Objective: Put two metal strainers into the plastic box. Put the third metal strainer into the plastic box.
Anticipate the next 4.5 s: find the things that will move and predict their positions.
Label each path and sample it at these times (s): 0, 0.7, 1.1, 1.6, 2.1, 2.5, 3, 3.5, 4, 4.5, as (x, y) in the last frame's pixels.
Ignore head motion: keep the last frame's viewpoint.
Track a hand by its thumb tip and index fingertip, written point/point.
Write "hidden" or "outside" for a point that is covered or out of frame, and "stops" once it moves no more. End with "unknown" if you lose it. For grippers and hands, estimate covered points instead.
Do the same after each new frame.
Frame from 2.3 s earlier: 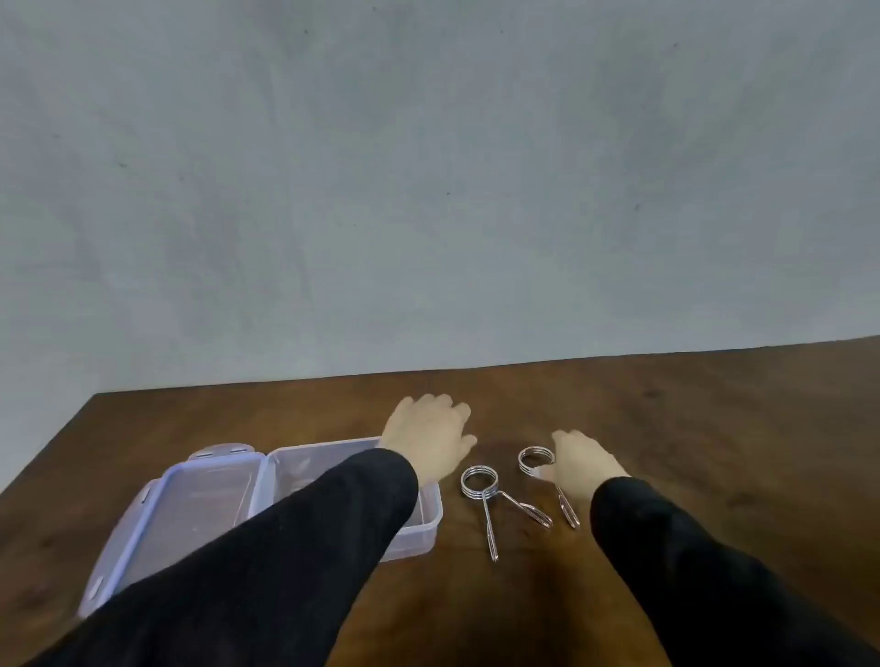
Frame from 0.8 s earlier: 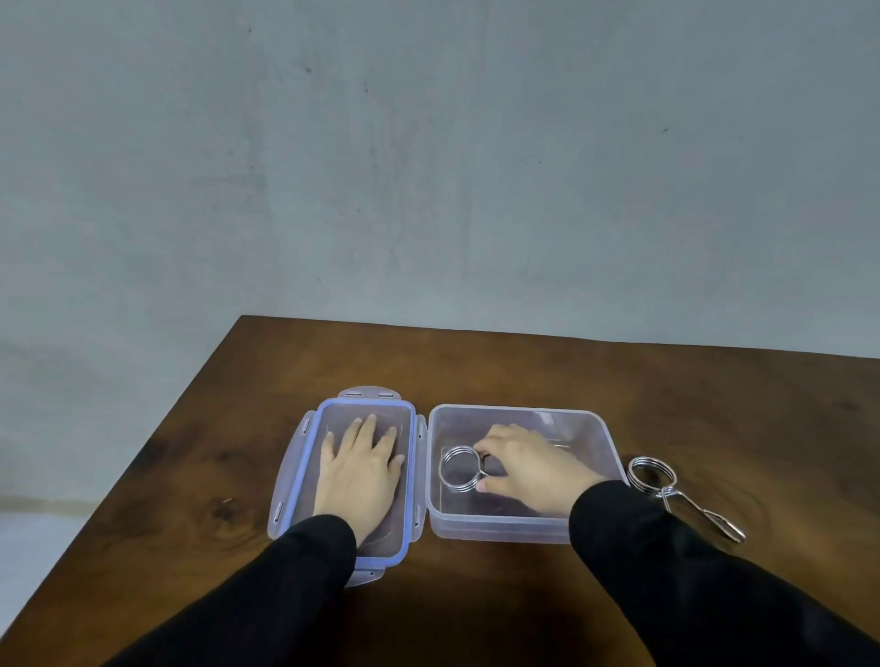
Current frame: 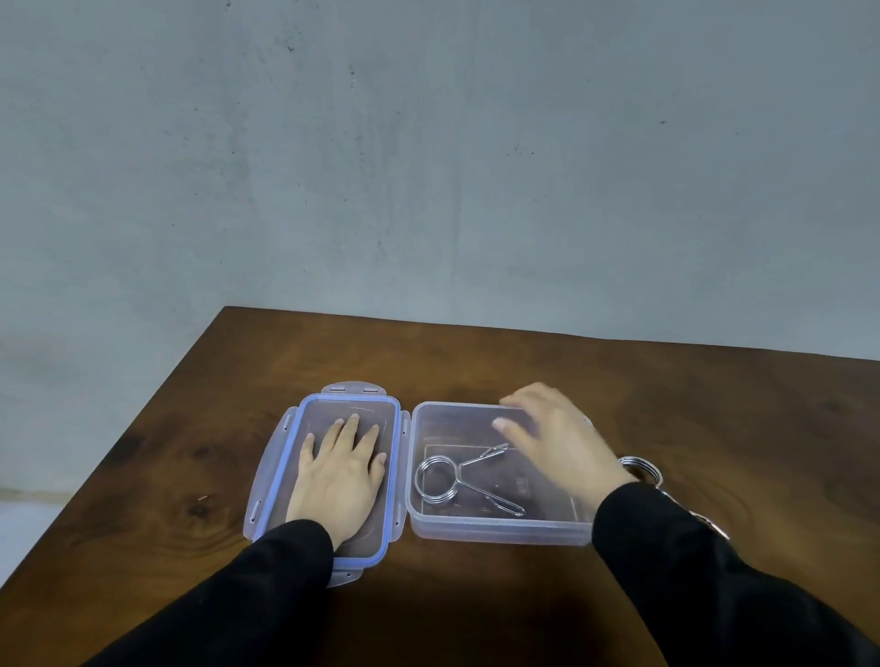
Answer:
metal coil strainer with two handles: (660, 491) (655, 499) (619, 382) (462, 464) (455, 472) stops
right hand: (498, 421)/(501, 403) (635, 497)/(661, 494) (594, 392)/(601, 370) (452, 481)/(451, 443) (445, 491)/(442, 451) (445, 496)/(445, 451) (445, 496)/(448, 451) (444, 493)/(450, 445) (441, 499)/(445, 449) (440, 501)/(442, 442)

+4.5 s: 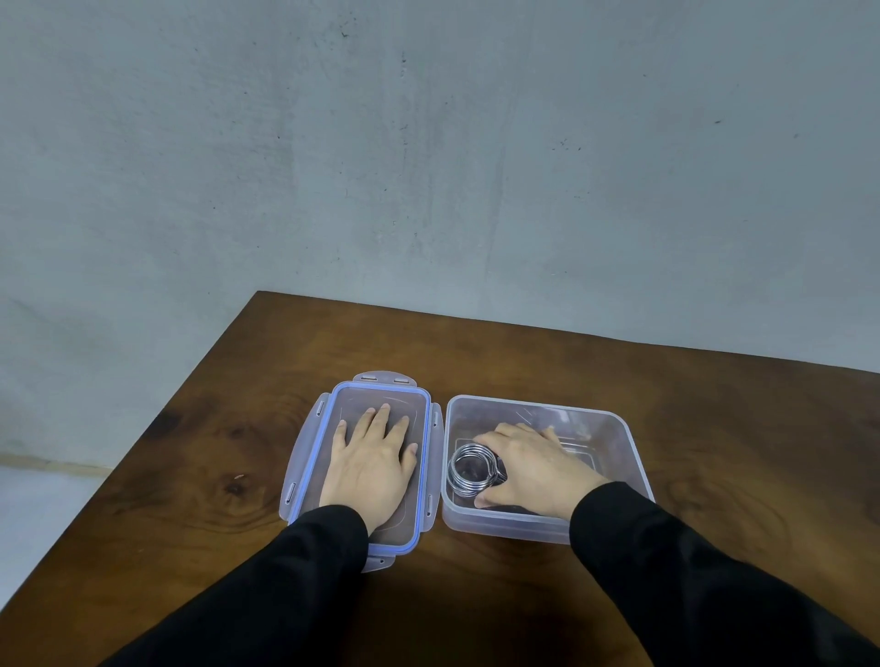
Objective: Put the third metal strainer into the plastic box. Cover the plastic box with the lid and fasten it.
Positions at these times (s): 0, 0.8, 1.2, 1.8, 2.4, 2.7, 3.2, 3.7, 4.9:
clear plastic lid with blue rim: (366, 466) (366, 466) (366, 466) (366, 466) (366, 466) (366, 466) (366, 468) (339, 440) (549, 457)
left hand: (411, 437)/(404, 414) (411, 438)/(405, 413) (412, 437)/(405, 413) (410, 437)/(404, 413) (411, 437)/(404, 414) (408, 435)/(406, 421) (385, 577)/(376, 540) (299, 487)/(327, 473) (443, 411)/(437, 440)
right hand: (472, 495)/(473, 436) (499, 484)/(501, 431) (486, 480)/(479, 443) (477, 480)/(471, 441) (471, 490)/(466, 435) (488, 434)/(487, 408) (425, 478)/(423, 471) (413, 466)/(409, 425) (655, 459)/(652, 492)

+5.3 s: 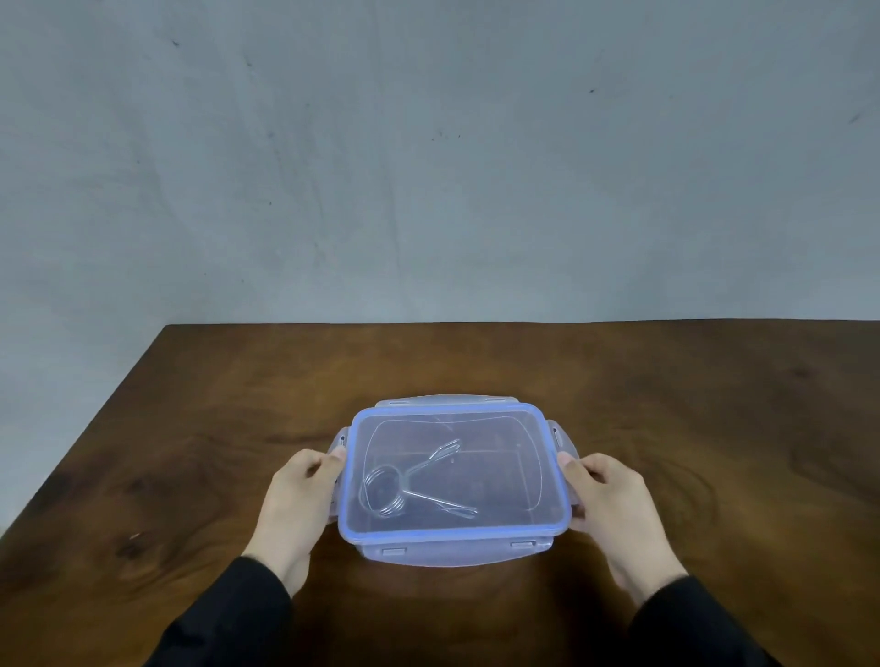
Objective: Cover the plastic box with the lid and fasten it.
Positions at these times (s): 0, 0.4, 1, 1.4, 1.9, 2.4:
left hand: (339, 445)/(344, 478) (351, 468)/(340, 435) (353, 470)/(343, 433) (433, 553)/(419, 472) (433, 535)/(413, 474) (436, 546)/(415, 474)
right hand: (561, 456)/(556, 469) (563, 457)/(557, 440) (543, 468)/(546, 436) (453, 426)/(454, 399) (443, 423)/(447, 399) (487, 566)/(465, 472)

